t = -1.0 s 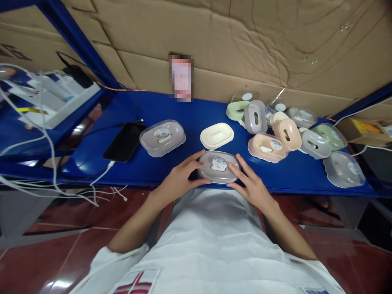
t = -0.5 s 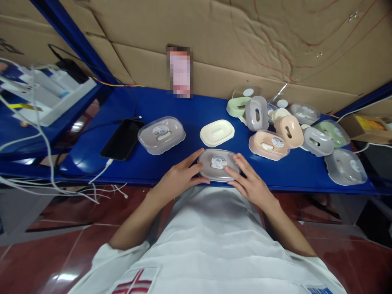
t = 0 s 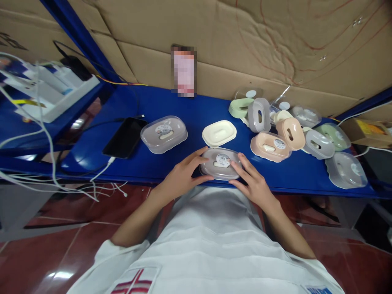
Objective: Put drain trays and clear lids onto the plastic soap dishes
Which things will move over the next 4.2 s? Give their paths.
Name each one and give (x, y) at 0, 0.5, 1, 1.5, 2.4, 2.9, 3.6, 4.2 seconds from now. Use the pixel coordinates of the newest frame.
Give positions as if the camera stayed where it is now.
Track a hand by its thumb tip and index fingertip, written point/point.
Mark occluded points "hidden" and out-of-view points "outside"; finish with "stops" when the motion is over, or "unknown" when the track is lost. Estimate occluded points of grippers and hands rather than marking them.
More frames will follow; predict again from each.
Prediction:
grey soap dish with clear lid: (220, 163) (218, 163) (218, 163) (178, 157) (177, 130) stops
cream oval tray: (219, 133) (219, 133) (219, 133) (219, 133) (216, 154) (217, 164) hidden hidden
grey slotted soap dish: (259, 115) (259, 115) (259, 115) (259, 115) (235, 121) (221, 147) (216, 156) (212, 155)
left hand: (212, 178)/(209, 162) (208, 179)/(203, 164) (209, 178)/(205, 162) (172, 173)/(161, 161) (203, 166)/(203, 165) (203, 171)/(209, 157) (205, 171)/(207, 166) (201, 169)/(203, 164)
right hand: (232, 181)/(232, 163) (228, 181)/(225, 163) (230, 181)/(226, 163) (230, 152)/(223, 136) (250, 127)/(245, 128) (235, 135)/(228, 136) (231, 165)/(222, 155) (255, 96)/(255, 83)

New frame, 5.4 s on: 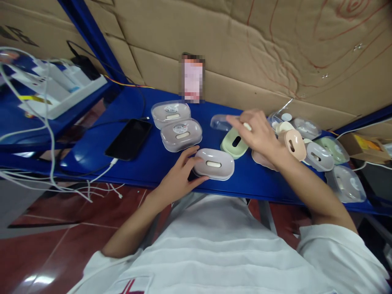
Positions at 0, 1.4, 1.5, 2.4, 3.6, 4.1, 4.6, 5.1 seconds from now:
grey slotted soap dish: (214, 164) (212, 167) (212, 167) (167, 109) stops
clear lid with sticker: (225, 123) (213, 162) (212, 162) (167, 101) stops
green slotted soap dish: (235, 142) (235, 142) (235, 142) (235, 144) (223, 170) (223, 161) (234, 166) (227, 162)
cream oval tray: (262, 129) (262, 129) (262, 129) (262, 129) (263, 130) (249, 158) (243, 178) hidden
peach soap dish with clear lid: (263, 158) (263, 158) (263, 158) (263, 158) (225, 124) stops
left hand: (206, 177)/(204, 163) (206, 179)/(203, 156) (206, 178)/(203, 157) (171, 119)/(146, 92) (209, 188)/(218, 179) (213, 180)/(217, 170) (228, 185)/(228, 174) (217, 179)/(222, 172)
right hand: (237, 126)/(224, 116) (219, 180)/(207, 171) (219, 182)/(208, 169) (237, 169)/(232, 152) (230, 113)/(231, 102) (251, 177)/(245, 166) (243, 178)/(237, 164) (236, 176)/(230, 163)

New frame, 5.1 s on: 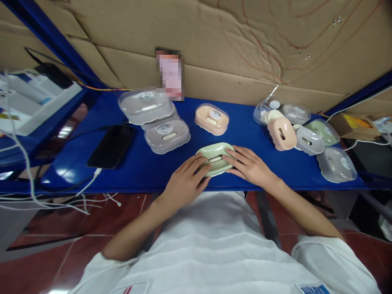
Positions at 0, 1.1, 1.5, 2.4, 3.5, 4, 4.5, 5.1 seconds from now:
green slotted soap dish: (216, 158) (214, 158) (213, 158) (212, 163) (214, 124) stops
clear lid with sticker: (263, 114) (262, 111) (256, 109) (212, 158) (214, 119) stops
peach slotted soap dish: (282, 133) (282, 133) (282, 133) (282, 133) (282, 133) (282, 133) (277, 161) (258, 151)
cream oval tray: (274, 116) (274, 116) (274, 116) (274, 116) (274, 116) (247, 141) (214, 159) (220, 166)
left hand: (208, 176)/(212, 168) (205, 174)/(208, 167) (206, 174)/(209, 167) (208, 176)/(208, 155) (204, 174)/(205, 153) (208, 180)/(213, 160) (211, 180)/(204, 170) (206, 179)/(209, 174)
right hand: (228, 170)/(221, 159) (252, 113)/(255, 108) (250, 110)/(252, 112) (233, 169)/(237, 144) (223, 134)/(224, 115) (230, 150)/(231, 139) (272, 177)/(273, 160) (259, 171)/(255, 157)

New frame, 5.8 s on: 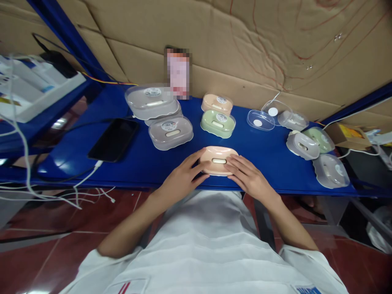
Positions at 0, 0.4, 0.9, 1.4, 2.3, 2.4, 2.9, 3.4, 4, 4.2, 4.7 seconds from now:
peach slotted soap dish: (219, 161) (220, 160) (219, 161) (219, 161) (227, 106) (222, 102) stops
clear lid with sticker: (261, 121) (261, 121) (252, 151) (237, 152) (228, 101) (224, 96) (223, 92) stops
clear lid with sticker: (274, 111) (274, 111) (274, 111) (274, 111) (274, 111) (274, 111) (267, 120) (238, 157) (218, 167) (213, 159) (205, 153)
pale lilac slotted soap dish: (304, 145) (304, 145) (304, 145) (304, 145) (304, 145) (304, 145) (304, 145) (304, 145) (298, 146) (261, 149) (245, 150)
left hand: (207, 175)/(211, 165) (207, 175)/(212, 165) (209, 176)/(212, 165) (207, 173)/(207, 149) (206, 172)/(206, 148) (205, 172)/(206, 149) (206, 175)/(210, 155) (212, 180)/(227, 172) (208, 179)/(213, 167) (205, 172)/(208, 161) (200, 167)/(201, 156)
right hand: (230, 179)/(222, 166) (258, 133)/(259, 127) (266, 137)/(260, 135) (242, 167)/(238, 147) (230, 118)/(229, 100) (224, 109)/(223, 92) (259, 127)/(259, 125) (238, 142)/(228, 143) (297, 158)/(296, 153) (265, 163)/(261, 156) (281, 151)/(288, 145)

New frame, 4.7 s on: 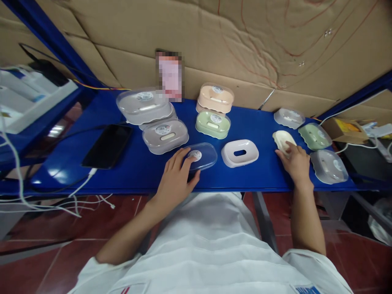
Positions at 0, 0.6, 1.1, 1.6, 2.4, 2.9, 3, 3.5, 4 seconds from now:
clear lid with sticker: (199, 156) (197, 148) (196, 146) (195, 146) (221, 159) (223, 158) (223, 158) (222, 157) (224, 155)
pale lilac slotted soap dish: (240, 153) (240, 153) (240, 152) (220, 167) (223, 163) stops
cream oval tray: (284, 142) (218, 173) (223, 170) hidden hidden hidden hidden hidden hidden
left hand: (197, 170)/(197, 159) (192, 167)/(196, 154) (210, 184)/(214, 165) (208, 183)/(215, 172) (213, 174)/(214, 167) (217, 175)/(222, 165) (217, 175)/(220, 165) (216, 176)/(220, 166) (214, 173)/(221, 164)
right hand: (278, 149)/(285, 143) (224, 188)/(214, 179) (252, 167)/(246, 159) (232, 186)/(222, 178) (234, 177)/(238, 154) (237, 175)/(238, 157) (237, 175)/(238, 157) (237, 174)/(235, 159) (238, 172)/(235, 155)

